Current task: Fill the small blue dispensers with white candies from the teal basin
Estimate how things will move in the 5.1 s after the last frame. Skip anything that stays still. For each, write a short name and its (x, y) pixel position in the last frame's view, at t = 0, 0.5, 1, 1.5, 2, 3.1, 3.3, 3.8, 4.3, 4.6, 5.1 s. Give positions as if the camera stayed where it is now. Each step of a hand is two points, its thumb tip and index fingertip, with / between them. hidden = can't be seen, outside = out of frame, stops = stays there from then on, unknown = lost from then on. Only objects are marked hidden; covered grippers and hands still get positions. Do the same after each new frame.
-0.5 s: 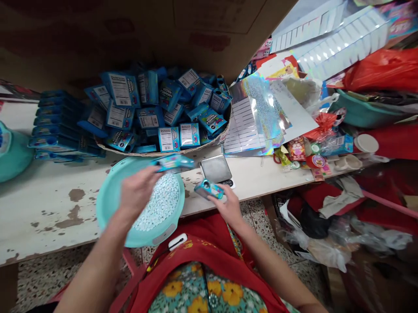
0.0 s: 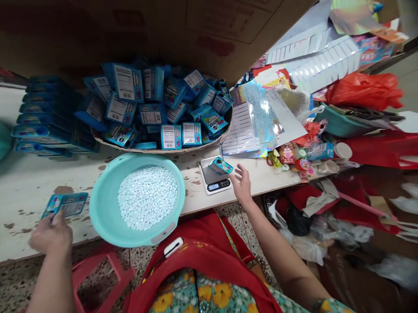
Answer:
small blue candy dispenser: (221, 166) (221, 166) (222, 166) (164, 198) (156, 198) (218, 168) stops
small blue candy dispenser: (171, 137) (171, 137) (171, 137) (171, 137) (171, 137) (171, 138) (166, 135) (167, 188) (172, 186) (170, 185) (147, 208)
handful of white candies: hidden hidden (157, 204) (123, 205) (127, 201) hidden hidden hidden hidden (150, 214) (116, 212)
left hand: (67, 208)/(60, 215) (138, 197)/(135, 200) (164, 203)/(160, 205) (118, 188)/(122, 198) (111, 185)/(124, 192) (170, 138)/(160, 132) (168, 139)/(158, 131) (145, 187)/(149, 179) (170, 212)/(171, 210) (154, 214)/(153, 213) (107, 200)/(113, 201)
right hand: (232, 174)/(239, 164) (249, 186)/(246, 185) (222, 174)/(231, 164) (158, 207)/(157, 194) (149, 208)/(147, 195) (218, 169)/(226, 159) (224, 173)/(235, 161) (166, 189)/(172, 177) (171, 190)/(177, 183) (166, 192)/(174, 181) (141, 216)/(141, 204)

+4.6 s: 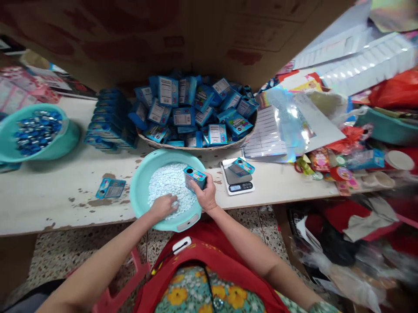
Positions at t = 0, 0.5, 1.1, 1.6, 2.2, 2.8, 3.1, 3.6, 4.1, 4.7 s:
small blue candy dispenser: (195, 178) (174, 196) (176, 191) (179, 186) (187, 178) (179, 189) (180, 187) (183, 188) (184, 189) (179, 188)
handful of white candies: (174, 204) (153, 192) (154, 185) (169, 193) (181, 199) (155, 185) (158, 184) (160, 185) (162, 185) hidden
left hand: (178, 204)/(177, 204) (148, 180)/(151, 183) (146, 170)/(152, 176) (150, 175)/(155, 181) (182, 203)/(181, 197) (149, 172)/(150, 177) (149, 167)/(151, 175) (151, 166)/(156, 174) (152, 168)/(159, 174) (154, 169)/(163, 174)
right hand: (193, 182)/(200, 174) (170, 201)/(170, 191) (170, 197)/(171, 186) (178, 192)/(179, 181) (184, 185)/(189, 175) (173, 196)/(174, 185) (173, 194)/(175, 183) (176, 194)/(178, 182) (179, 195)/(180, 184) (180, 193)/(182, 183)

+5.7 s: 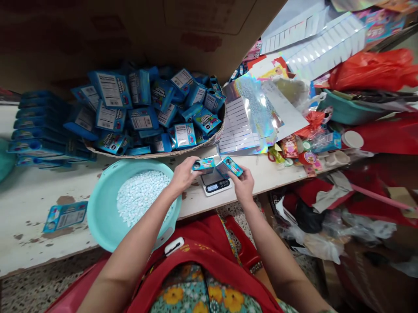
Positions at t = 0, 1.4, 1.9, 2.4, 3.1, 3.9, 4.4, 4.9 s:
small blue candy dispenser: (230, 167) (160, 199) (49, 184) (69, 187) stops
small blue candy dispenser: (204, 165) (217, 168) (217, 168) (217, 168) (170, 193) (150, 208) (208, 170) (213, 170)
handful of white candies: hidden hidden hidden hidden (126, 218) (99, 216) hidden hidden
left hand: (202, 172)/(201, 162) (123, 208)/(124, 194) (52, 195)/(17, 191) unknown
right hand: (230, 173)/(237, 167) (150, 218)/(157, 202) (179, 218)/(180, 208) (223, 183)/(238, 174) (169, 203)/(175, 189) (147, 216)/(151, 202) (206, 174)/(212, 166) (230, 177)/(236, 168)

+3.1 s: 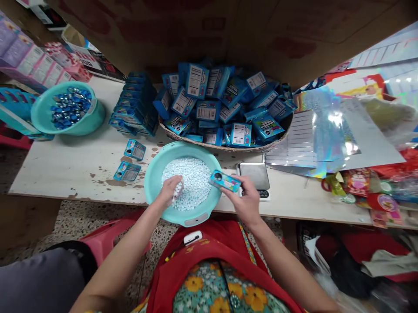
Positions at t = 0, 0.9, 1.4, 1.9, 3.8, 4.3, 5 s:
small blue candy dispenser: (225, 181) (204, 187) (261, 173) (264, 174) (105, 190) (105, 177) (107, 179)
small blue candy dispenser: (241, 135) (241, 135) (241, 135) (244, 132) (260, 192) (222, 203) (217, 203)
handful of white candies: (178, 189) (171, 177) hidden hidden hidden hidden hidden
left hand: (184, 178)/(182, 185) (165, 158)/(172, 172) (217, 143)/(214, 138) (246, 141)/(235, 137) (109, 186)/(96, 189) (115, 176)/(107, 172) (185, 191)/(182, 181)
right hand: (225, 188)/(232, 178) (202, 193)/(208, 182) (260, 176)/(266, 170) (284, 187)/(292, 180) (264, 188)/(264, 185) (228, 192)/(224, 191) (221, 194)/(219, 192)

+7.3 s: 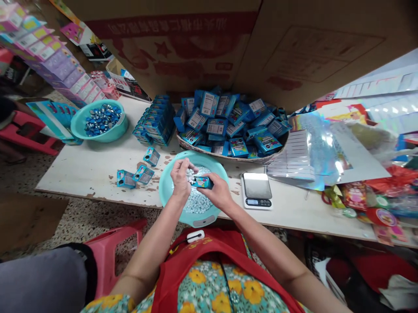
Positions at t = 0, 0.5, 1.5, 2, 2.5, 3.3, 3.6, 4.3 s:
small blue candy dispenser: (200, 182) (201, 177) (215, 178) (202, 188) (201, 184) (204, 180) (203, 179) (269, 178)
handful of white candies: (190, 175) (193, 188) (196, 206) (191, 180) (191, 175) (196, 173) hidden hidden
left hand: (189, 158)/(190, 163) (191, 158)/(191, 170) (197, 208)/(197, 204) (189, 169)/(188, 171) (186, 160)/(189, 167) (192, 158)/(194, 166) (192, 158)/(194, 167) (197, 140)/(192, 133)
right hand: (198, 185)/(201, 176) (197, 183)/(201, 174) (210, 182)/(216, 175) (198, 192)/(202, 184) (198, 189)/(201, 181) (201, 185)/(205, 176) (201, 184)/(204, 175) (266, 181)/(275, 178)

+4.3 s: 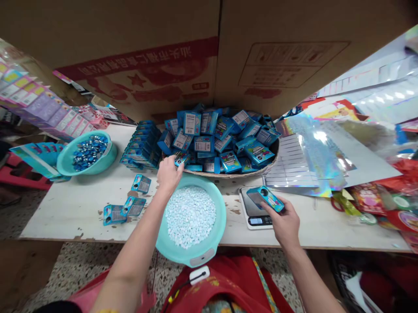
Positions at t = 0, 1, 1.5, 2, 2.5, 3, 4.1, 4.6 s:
small blue candy dispenser: (180, 159) (206, 214) (210, 209) (213, 212) (196, 219) (195, 217) (195, 215) (213, 201)
left hand: (182, 167)/(176, 160) (187, 217)/(177, 211) (214, 228)/(212, 225) unknown
right hand: (263, 204)/(273, 197) (202, 222)/(210, 209) (207, 216)/(214, 206) (207, 218)/(214, 207) (189, 227)/(194, 216) (188, 225)/(192, 213) (190, 222)/(193, 210) (209, 206)/(214, 198)

